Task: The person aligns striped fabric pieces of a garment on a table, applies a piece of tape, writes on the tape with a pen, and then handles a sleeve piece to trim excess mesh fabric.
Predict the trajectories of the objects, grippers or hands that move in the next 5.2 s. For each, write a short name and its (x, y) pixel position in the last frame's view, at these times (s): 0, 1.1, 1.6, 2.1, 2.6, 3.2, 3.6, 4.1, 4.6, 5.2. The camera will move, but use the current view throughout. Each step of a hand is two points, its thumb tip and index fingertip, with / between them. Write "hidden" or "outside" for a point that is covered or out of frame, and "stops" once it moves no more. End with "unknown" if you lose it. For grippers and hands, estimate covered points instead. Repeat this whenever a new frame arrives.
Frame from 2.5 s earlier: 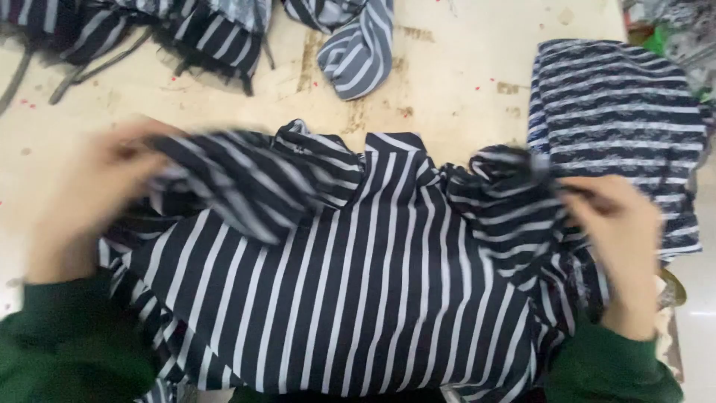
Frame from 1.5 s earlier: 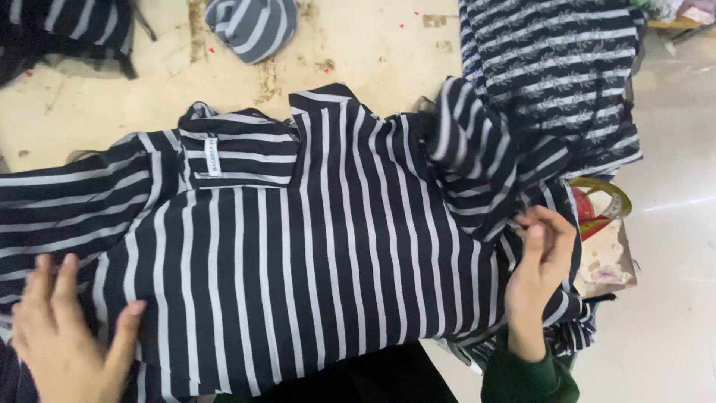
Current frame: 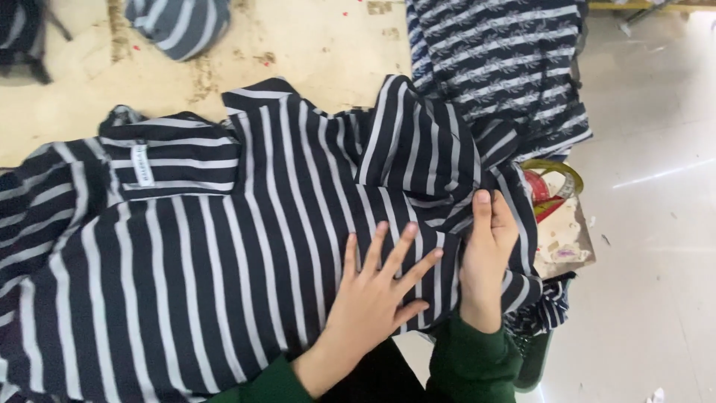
black and white striped garment: (252, 263) (213, 283) (196, 292) (176, 309) (229, 283) (241, 282) (196, 261) (187, 254) (185, 256) (214, 272)
left hand: (429, 307)/(442, 249) (9, 337)/(38, 304) (95, 196)/(84, 147) (76, 142)/(106, 115) (67, 141)/(46, 112) (174, 143)/(173, 139) (114, 87)/(127, 84) (105, 59)/(127, 66) (99, 52)/(126, 67) (189, 140)/(127, 44)
right hand: (485, 193)/(480, 221) (395, 230)/(401, 189) (150, 177)/(146, 162) (156, 127)/(133, 102) (238, 90)/(241, 82) (213, 134)/(226, 135) (192, 78)/(190, 73) (170, 67)/(171, 52) (169, 62)/(168, 48) (176, 79)/(176, 74)

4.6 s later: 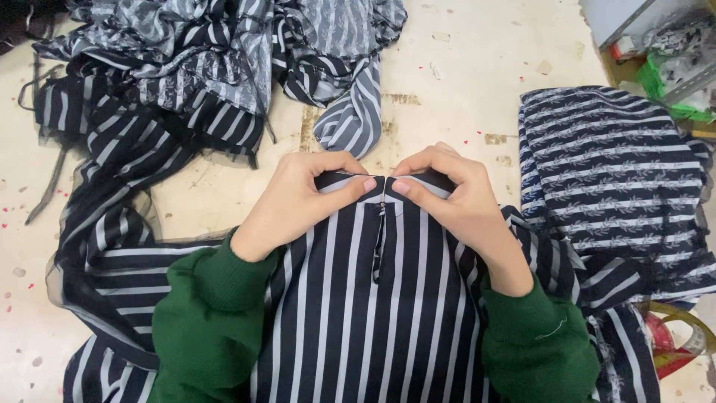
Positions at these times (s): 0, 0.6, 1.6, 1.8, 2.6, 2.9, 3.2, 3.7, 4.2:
black and white striped garment: (375, 308) (372, 324) (284, 359) (275, 347) (223, 352) (240, 344) (219, 360) (240, 367) (278, 382)
left hand: (370, 178)/(374, 185) (373, 224)/(369, 169) (119, 401)/(133, 402) (145, 360)/(136, 381) (86, 376)/(93, 393) (110, 353)/(116, 358) outside outside (195, 402)/(145, 365)
right hand: (394, 183)/(394, 174) (383, 187)/(382, 184) (248, 250)/(255, 228) (222, 245)/(236, 239) (225, 192)/(237, 201) (243, 181)/(253, 187) (216, 209)/(233, 184) (162, 290)/(159, 257) (208, 345)/(185, 300)

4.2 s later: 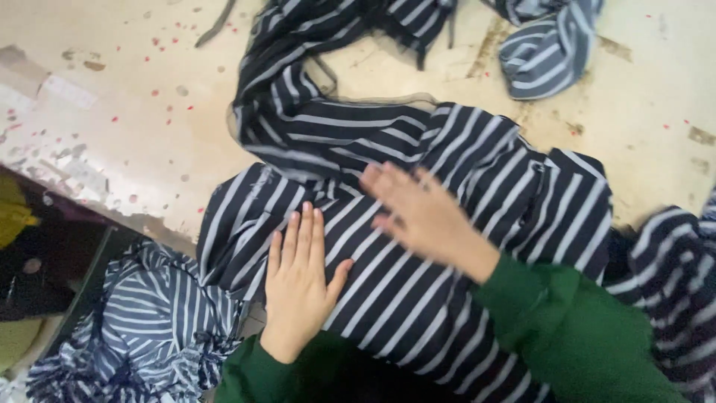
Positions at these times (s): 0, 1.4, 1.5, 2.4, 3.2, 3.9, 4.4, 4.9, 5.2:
black and white striped garment: (425, 274) (525, 316) (541, 319) (536, 300) (493, 264) (527, 204) (552, 184) (490, 232) (490, 231)
left hand: (349, 260)/(318, 212) outside/(694, 273) outside (699, 168)/(682, 159) (481, 90)/(472, 101) outside (341, 29)/(360, 33) (423, 313)/(431, 304) (428, 290)/(432, 283)
right hand: (369, 219)/(358, 172) outside outside outside outside outside outside (534, 356)/(543, 349) (538, 344)/(536, 318)

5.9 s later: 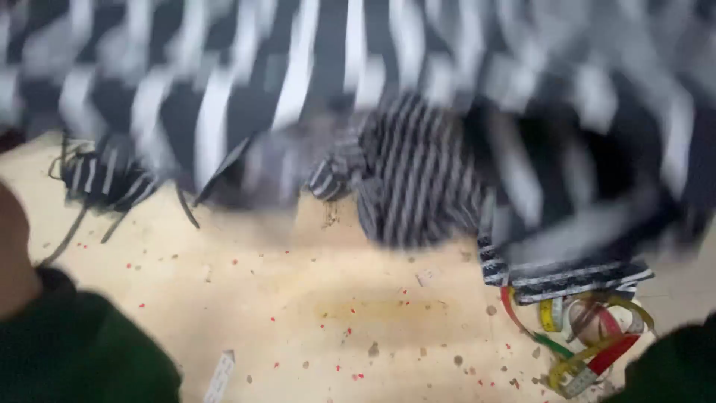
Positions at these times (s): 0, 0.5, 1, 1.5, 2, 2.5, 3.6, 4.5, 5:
black and white striped garment: (369, 101) (347, 196) (343, 226) (337, 210) (348, 250) (346, 250) (343, 266) (347, 267) (351, 274)
left hand: (62, 231)/(56, 231) (219, 354)/(229, 346) outside/(307, 382) (276, 307)/(301, 288) outside outside (383, 378)/(378, 399) (314, 358)/(314, 348) (299, 361)/(297, 356)
right hand: (641, 68)/(623, 64) (506, 327)/(495, 319) (441, 367)/(435, 371) (412, 307)/(401, 296) outside/(419, 390) (331, 380)/(353, 394) (480, 328)/(479, 351) (353, 397)/(347, 382) (329, 374)/(331, 359)

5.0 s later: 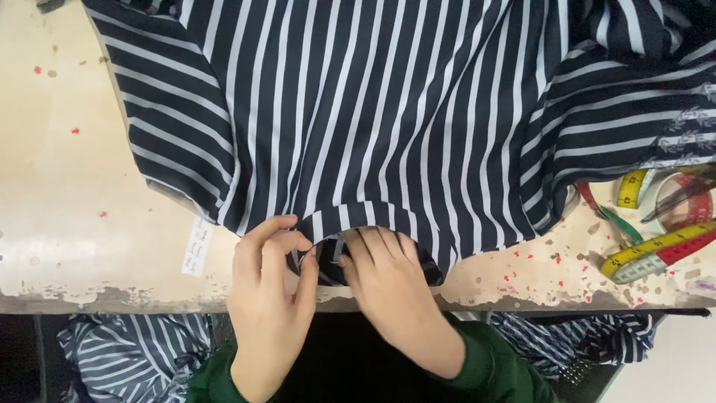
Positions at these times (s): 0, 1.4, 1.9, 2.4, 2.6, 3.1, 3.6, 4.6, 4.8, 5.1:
black and white striped garment: (380, 118) (380, 128) (378, 140) (375, 146) (375, 148) (370, 151) (372, 153) (366, 156) stops
left hand: (303, 248)/(301, 245) (323, 276)/(338, 251) (353, 290)/(367, 275) (378, 297)/(371, 277) (367, 300)/(373, 280) (365, 305)/(376, 280) (375, 307)/(383, 279) (400, 302)/(407, 279) (404, 302)/(413, 269) (405, 299)/(414, 267)
right hand: (345, 256)/(347, 236) (434, 289)/(419, 268) (393, 290)/(392, 278) (396, 291)/(388, 280) (394, 290)/(389, 280) (396, 290)/(386, 283) (428, 270)/(426, 273) (463, 280)/(472, 270) (456, 266)/(463, 260) (458, 272)/(467, 270)

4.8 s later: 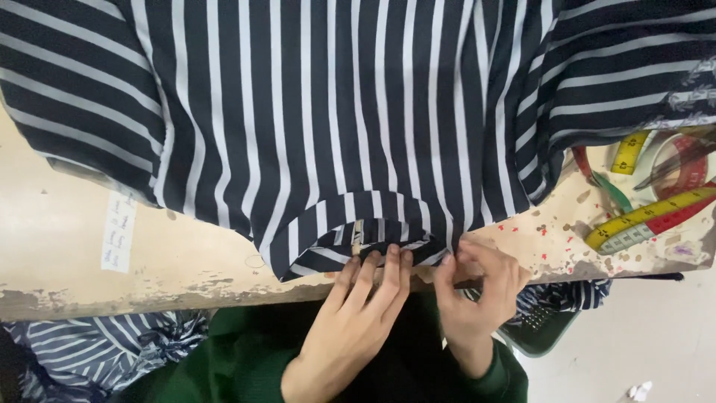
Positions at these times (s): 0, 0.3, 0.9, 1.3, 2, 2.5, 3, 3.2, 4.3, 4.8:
black and white striped garment: (341, 118) (344, 117) (337, 122) (332, 118) (330, 116) (352, 93) (360, 86) (354, 88) (362, 112) (362, 112)
roll of masking tape: (673, 166) (673, 166) (673, 166) (673, 166) (673, 166) (673, 166) (666, 186) (665, 186) (440, 334) (386, 344)
multicolored measuring tape: (641, 209) (641, 209) (641, 209) (641, 209) (641, 209) (641, 209) (641, 209) (648, 238) (693, 237) (693, 237)
left hand: (398, 296)/(408, 257) (398, 291)/(408, 254) (400, 290)/(405, 250) (398, 290)/(400, 251) (383, 304)/(393, 271) (403, 312)/(413, 277) (402, 316)/(416, 302) (405, 311)/(411, 305) (456, 401)/(453, 392) (418, 387)/(407, 390)
right hand: (454, 250)/(465, 245) (456, 256)/(466, 253) (428, 263)/(413, 241) (413, 272)/(413, 236) (395, 270)/(381, 240) (500, 294)/(525, 263) (646, 217)/(700, 201) (670, 229)/outside outside/(473, 384) outside

